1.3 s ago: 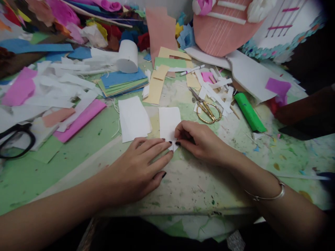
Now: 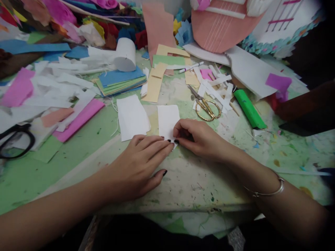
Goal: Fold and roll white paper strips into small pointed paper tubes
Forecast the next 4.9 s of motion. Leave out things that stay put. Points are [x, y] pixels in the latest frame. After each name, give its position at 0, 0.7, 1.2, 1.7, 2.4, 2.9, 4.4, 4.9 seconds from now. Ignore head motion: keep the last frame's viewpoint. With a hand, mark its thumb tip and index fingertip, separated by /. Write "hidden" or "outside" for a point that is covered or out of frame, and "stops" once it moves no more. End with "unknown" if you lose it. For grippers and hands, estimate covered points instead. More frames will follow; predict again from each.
left hand: [164, 168]/[175, 148] [166, 169]/[175, 149] [166, 169]/[175, 149] [166, 169]/[176, 149] [176, 178]/[180, 145] [174, 179]/[179, 148] [170, 201]/[171, 151] [169, 125]/[169, 117]
right hand: [179, 139]/[176, 139] [180, 138]/[176, 139] [180, 137]/[177, 134] [182, 136]/[181, 131] [186, 136]/[183, 133] [187, 136]/[182, 133] [189, 137]/[183, 134] [188, 128]/[188, 124]

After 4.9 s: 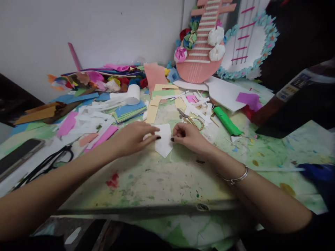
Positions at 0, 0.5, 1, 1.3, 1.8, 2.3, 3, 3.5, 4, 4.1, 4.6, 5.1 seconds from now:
small white folded paper: [163, 139] [173, 130] [164, 131] [160, 132] [163, 133] [162, 139] stops
left hand: [159, 137]/[162, 132] [171, 122]/[168, 121] [161, 136]/[164, 129] [159, 143]/[158, 127] [162, 147]/[164, 147] [157, 151]/[162, 155] [162, 149]/[165, 152] [161, 148]/[163, 147] [161, 148]/[163, 147] [161, 148]/[163, 146] [162, 147]/[162, 150] [163, 148]/[162, 150]
right hand: [176, 139]/[175, 136] [182, 124]/[183, 123] [171, 139]/[166, 138] [172, 140]/[167, 142] [175, 144]/[172, 146] [173, 149]/[170, 153] [169, 145]/[167, 151] [169, 147]/[167, 147] [171, 147]/[168, 147] [171, 147]/[168, 147] [171, 148]/[167, 149] [170, 153]/[165, 156]

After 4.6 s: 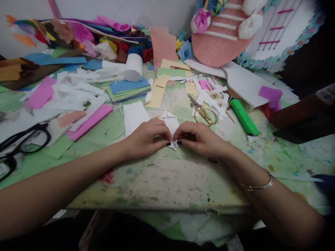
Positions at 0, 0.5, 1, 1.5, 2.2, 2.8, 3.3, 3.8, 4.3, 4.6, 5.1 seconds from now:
left hand: [169, 140]/[169, 143] [170, 140]/[169, 143] [169, 141]/[169, 143] [168, 141]/[170, 143] [157, 137]/[161, 136] [165, 159]/[172, 149] [167, 159]/[173, 154] [167, 159]/[173, 155] [166, 160]/[174, 154] [167, 160]/[173, 153] [167, 160]/[175, 148]
right hand: [180, 142]/[175, 142] [179, 148]/[173, 151] [180, 149]/[172, 153] [180, 150]/[172, 153] [181, 151]/[172, 154] [181, 142]/[178, 144] [179, 141]/[178, 142] stops

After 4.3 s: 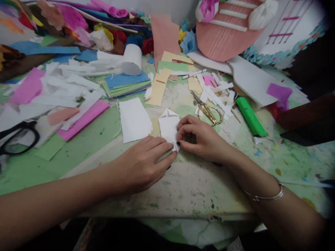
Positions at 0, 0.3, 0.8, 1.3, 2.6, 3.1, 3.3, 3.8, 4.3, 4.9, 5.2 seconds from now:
left hand: [168, 163]/[176, 156] [168, 163]/[175, 155] [169, 163]/[177, 150] [171, 168]/[178, 153] [181, 178]/[183, 148] [175, 177]/[180, 159] [170, 160]/[178, 151] [154, 123]/[170, 118] [154, 121]/[169, 111] [158, 122]/[164, 122] [157, 123]/[162, 122]
right hand: [181, 141]/[180, 143] [181, 142]/[180, 143] [181, 142]/[180, 142] [181, 142]/[179, 141] [189, 138]/[179, 130] [189, 139]/[179, 131] [190, 138]/[181, 133] [174, 149]/[173, 155] [175, 142]/[175, 147] [177, 151]/[177, 135] [178, 140]/[174, 135]

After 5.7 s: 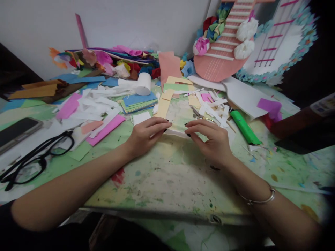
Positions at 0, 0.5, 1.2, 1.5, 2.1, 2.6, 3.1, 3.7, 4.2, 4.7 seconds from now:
small white folded paper: [177, 133] [177, 131] [176, 141] [177, 141] [177, 144] [176, 144] [176, 144] [176, 144] [177, 142] [176, 145]
left hand: [163, 129]/[172, 126] [161, 129]/[169, 126] [160, 143]/[166, 139] [159, 143]/[163, 142] [158, 147]/[163, 147] [157, 147]/[163, 147] [157, 148]/[163, 147] [158, 148]/[164, 148] [157, 144]/[162, 144] [157, 148]/[164, 146]
right hand: [193, 131]/[186, 135] [196, 131]/[190, 132] [196, 141]/[185, 130] [197, 143]/[188, 130] [197, 145]/[190, 139] [198, 147]/[187, 143] [196, 149]/[189, 149] [196, 149]/[189, 146] [194, 147]/[191, 145] [194, 149]/[190, 150]

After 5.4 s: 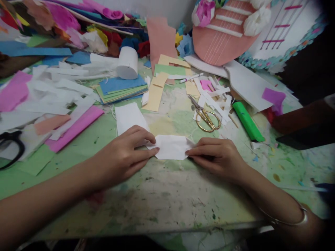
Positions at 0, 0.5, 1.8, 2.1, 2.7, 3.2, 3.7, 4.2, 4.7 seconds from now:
left hand: [151, 155]/[163, 153] [150, 153]/[157, 153] [150, 148]/[151, 151] [152, 148]/[152, 151] [152, 148]/[152, 152] stops

